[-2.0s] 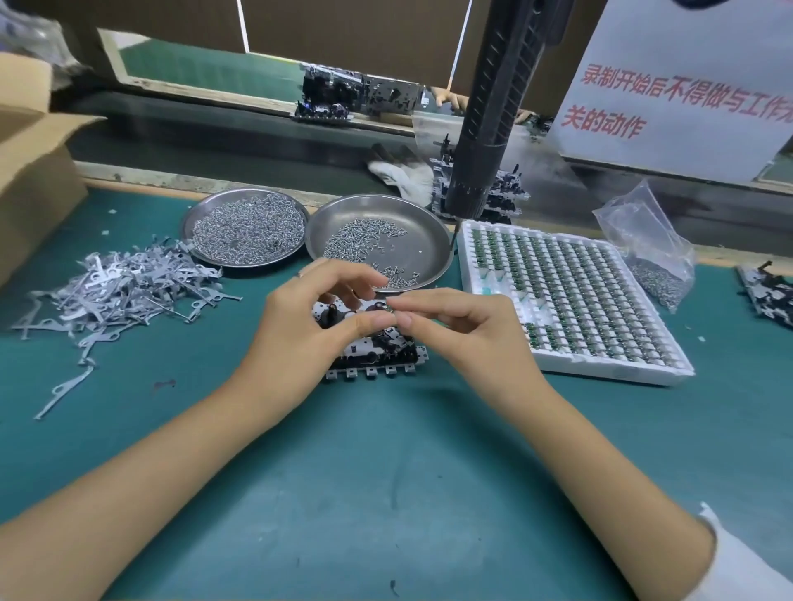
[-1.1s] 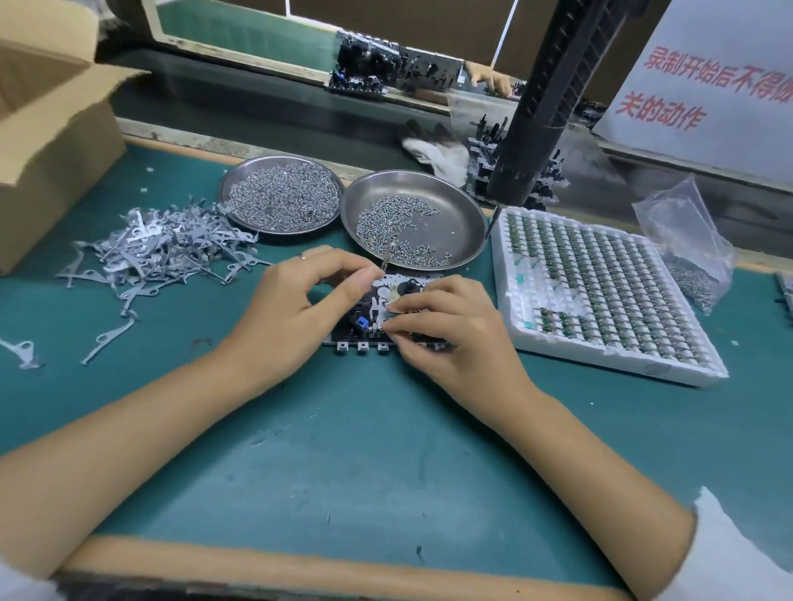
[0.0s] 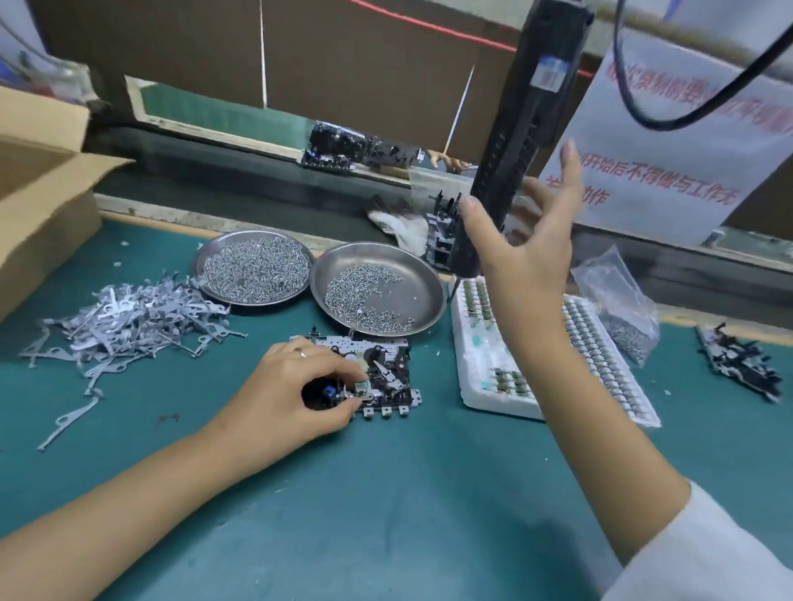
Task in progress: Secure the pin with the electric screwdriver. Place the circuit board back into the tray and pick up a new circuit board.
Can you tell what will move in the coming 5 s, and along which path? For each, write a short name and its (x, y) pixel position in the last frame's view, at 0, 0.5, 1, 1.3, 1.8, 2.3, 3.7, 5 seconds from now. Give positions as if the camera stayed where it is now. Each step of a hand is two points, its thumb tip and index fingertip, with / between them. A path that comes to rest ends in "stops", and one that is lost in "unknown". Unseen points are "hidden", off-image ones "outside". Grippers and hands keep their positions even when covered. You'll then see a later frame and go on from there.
black electric screwdriver: (518, 134) (460, 173) (445, 204) (446, 203) (448, 203) (445, 206) (518, 142) (518, 142)
black and silver circuit board: (362, 374) (362, 374) (362, 374) (362, 374) (362, 374) (362, 374) (350, 376) (788, 475)
left hand: (359, 402)/(367, 377) (358, 402)/(366, 379) (356, 402)/(362, 376) (356, 402)/(362, 375) (354, 405)/(360, 379) (357, 404)/(361, 378) (302, 316)/(315, 315) (323, 307)/(317, 316)
right hand: (467, 199)/(553, 148) (388, 224)/(418, 217) (372, 255)/(403, 252) (372, 260)/(404, 252) (376, 257)/(407, 252) (372, 268)/(402, 255) (304, 413)/(307, 368) (398, 357)/(392, 325)

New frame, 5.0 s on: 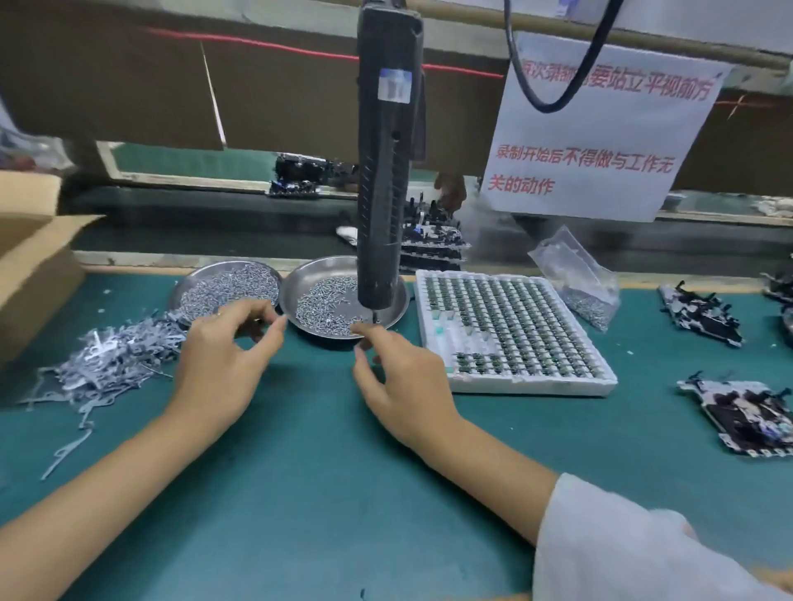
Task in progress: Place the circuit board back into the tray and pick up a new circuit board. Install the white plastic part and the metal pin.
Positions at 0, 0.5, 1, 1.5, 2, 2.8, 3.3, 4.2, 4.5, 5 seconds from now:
black and silver circuit board: (425, 226) (411, 204) (398, 185) (321, 389) stops
white plastic lever part: hidden hidden hidden hidden hidden hidden hidden (280, 361) (330, 372) (336, 366)
right hand: (358, 354)/(352, 327) (365, 348)/(362, 301) (366, 346)/(363, 301) (330, 393)/(330, 353) (325, 408)/(320, 369) (325, 412)/(316, 375) (325, 411)/(317, 377) (327, 366)/(317, 345) (337, 370)/(318, 336) (341, 369)/(324, 331)

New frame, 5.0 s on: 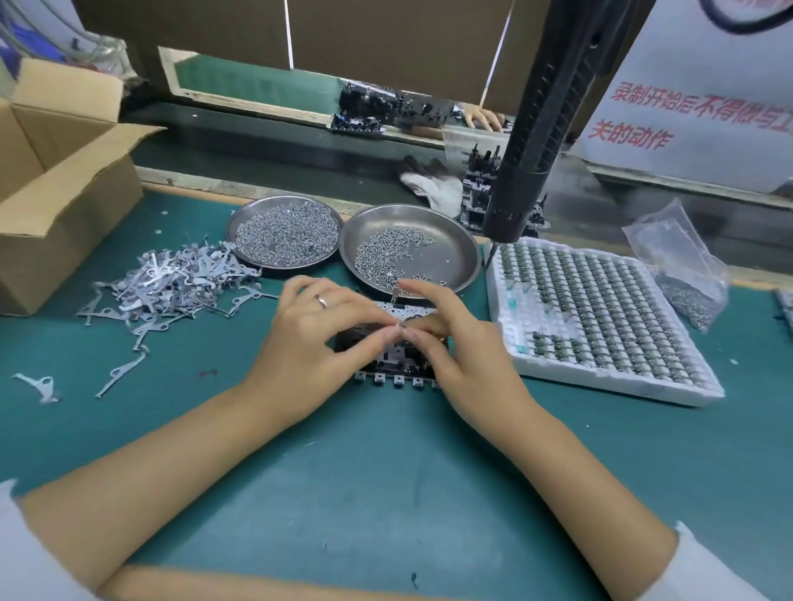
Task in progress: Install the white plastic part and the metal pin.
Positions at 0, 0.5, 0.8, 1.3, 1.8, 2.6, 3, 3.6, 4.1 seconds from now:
white plastic lever part: (403, 327) (392, 343) (392, 349) (390, 354) (391, 355) (399, 350) (406, 348) (416, 345) (424, 343)
left hand: (400, 327)/(397, 321) (391, 340)/(383, 343) (388, 341)/(377, 348) (397, 347)/(383, 351) (396, 345)/(395, 330) (399, 346)/(391, 343) (307, 246)/(307, 223) (297, 225)/(301, 228) (392, 279)/(392, 248)
right hand: (406, 331)/(393, 286) (407, 342)/(395, 315) (407, 346)/(398, 326) (396, 365)/(395, 341) (401, 358)/(399, 357) (411, 345)/(408, 355) (412, 333)/(406, 344) (409, 332)/(403, 346) (427, 312)/(418, 307)

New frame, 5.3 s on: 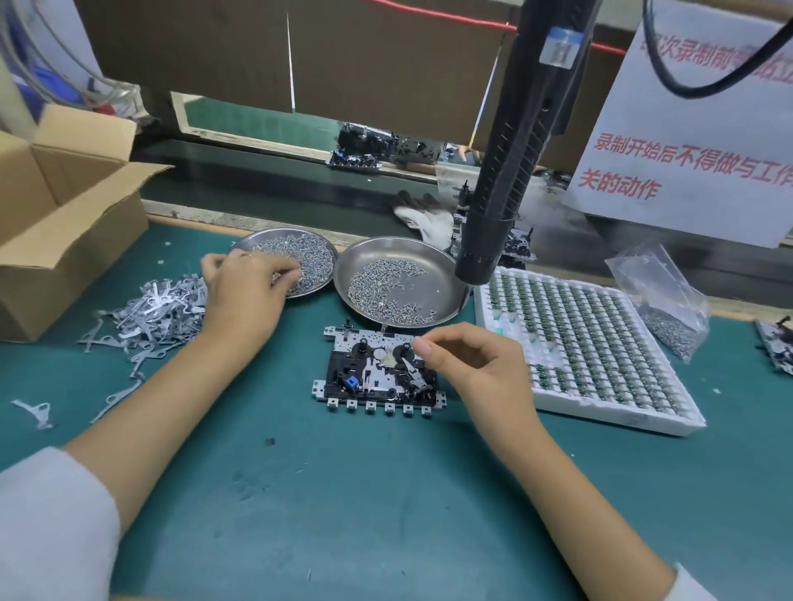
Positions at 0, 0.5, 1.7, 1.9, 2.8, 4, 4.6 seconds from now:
small green and silver component: hidden hidden hidden hidden hidden (539, 328) (501, 310)
left hand: (294, 264)/(295, 263) (424, 355)/(429, 332) (359, 288)/(358, 277) (370, 295)/(369, 284) (393, 318)/(399, 300) (383, 307)/(389, 296) (396, 322)/(406, 303)
right hand: (411, 343)/(415, 350) (425, 341)/(414, 348) (396, 295)/(396, 288) (402, 292)/(401, 279) (401, 322)/(400, 302) (569, 343)/(528, 319) (506, 311)/(499, 309)

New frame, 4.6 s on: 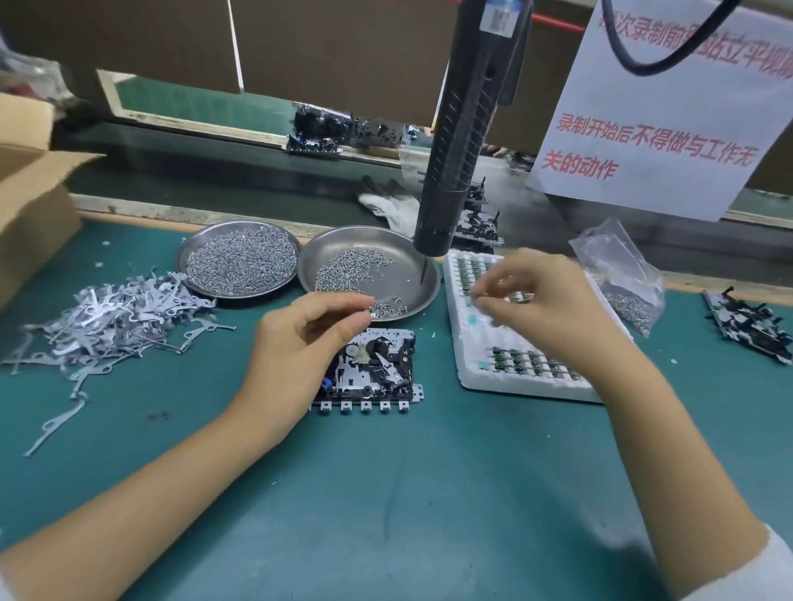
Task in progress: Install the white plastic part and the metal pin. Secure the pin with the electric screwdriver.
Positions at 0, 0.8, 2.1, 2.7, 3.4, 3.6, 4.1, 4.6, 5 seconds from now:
black electric screwdriver: (465, 105) (465, 105) (465, 105) (465, 105) (465, 105) (463, 120) (447, 141) (434, 181) (437, 180)
small green and silver component: (473, 299) (383, 325) (351, 381) (353, 387) (360, 381) stops
left hand: (368, 318)/(376, 298) (379, 336)/(385, 319) (321, 321)/(333, 319) (351, 397)/(360, 352) (357, 393)/(364, 366) (358, 395)/(365, 369) (360, 392)/(366, 370) (358, 395)/(360, 372) (357, 392)/(359, 370)
right hand: (479, 299)/(472, 298) (387, 333)/(385, 314) (362, 387)/(352, 379) (363, 392)/(352, 376) (450, 217)/(504, 167) (413, 143)/(478, 107) (381, 183)/(413, 172) (365, 222)/(394, 223) (364, 226)/(393, 227)

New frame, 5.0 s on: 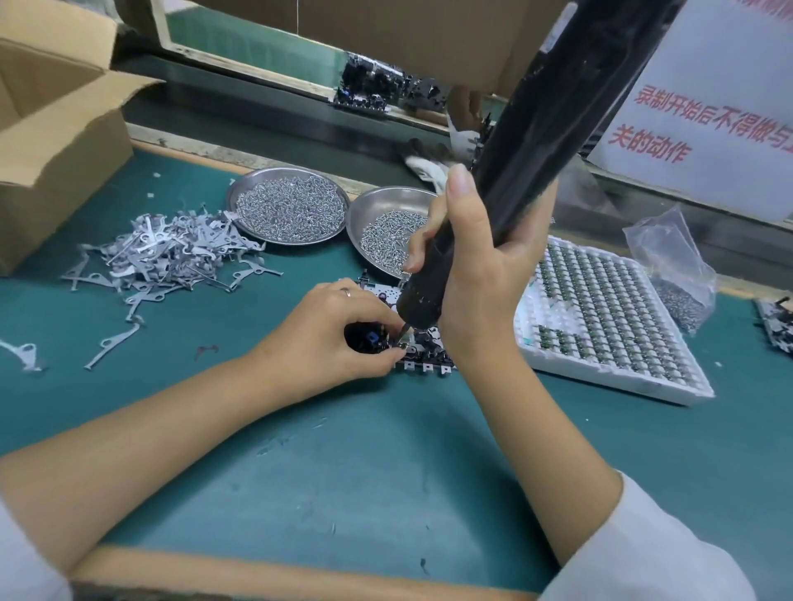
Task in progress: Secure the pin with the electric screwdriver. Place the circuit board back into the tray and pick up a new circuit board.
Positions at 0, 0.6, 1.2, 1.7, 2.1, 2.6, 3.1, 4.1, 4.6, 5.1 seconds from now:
black electric screwdriver: (539, 130) (535, 132) (540, 136) (594, 95) stops
black and silver circuit board: (396, 331) (396, 331) (396, 331) (396, 331) (396, 331) (396, 331) (405, 347) outside outside hidden
black and silver circuit board: hidden hidden hidden hidden hidden hidden (557, 201) (557, 201) (542, 168) (528, 138)
left hand: (402, 351)/(406, 330) (401, 352)/(405, 329) (402, 353)/(414, 331) (407, 350)/(414, 330) (405, 353)/(413, 329) (416, 344)/(417, 321) (359, 257)/(377, 250) (382, 259)/(386, 247) unknown
right hand: (448, 174)/(479, 178) (443, 183)/(477, 179) (460, 182)/(491, 181) (486, 291)/(494, 278) (445, 309)/(438, 299) (432, 313)/(420, 308) (362, 393)/(353, 362) (458, 309)/(446, 277) (476, 295)/(472, 247) (465, 303)/(468, 253)

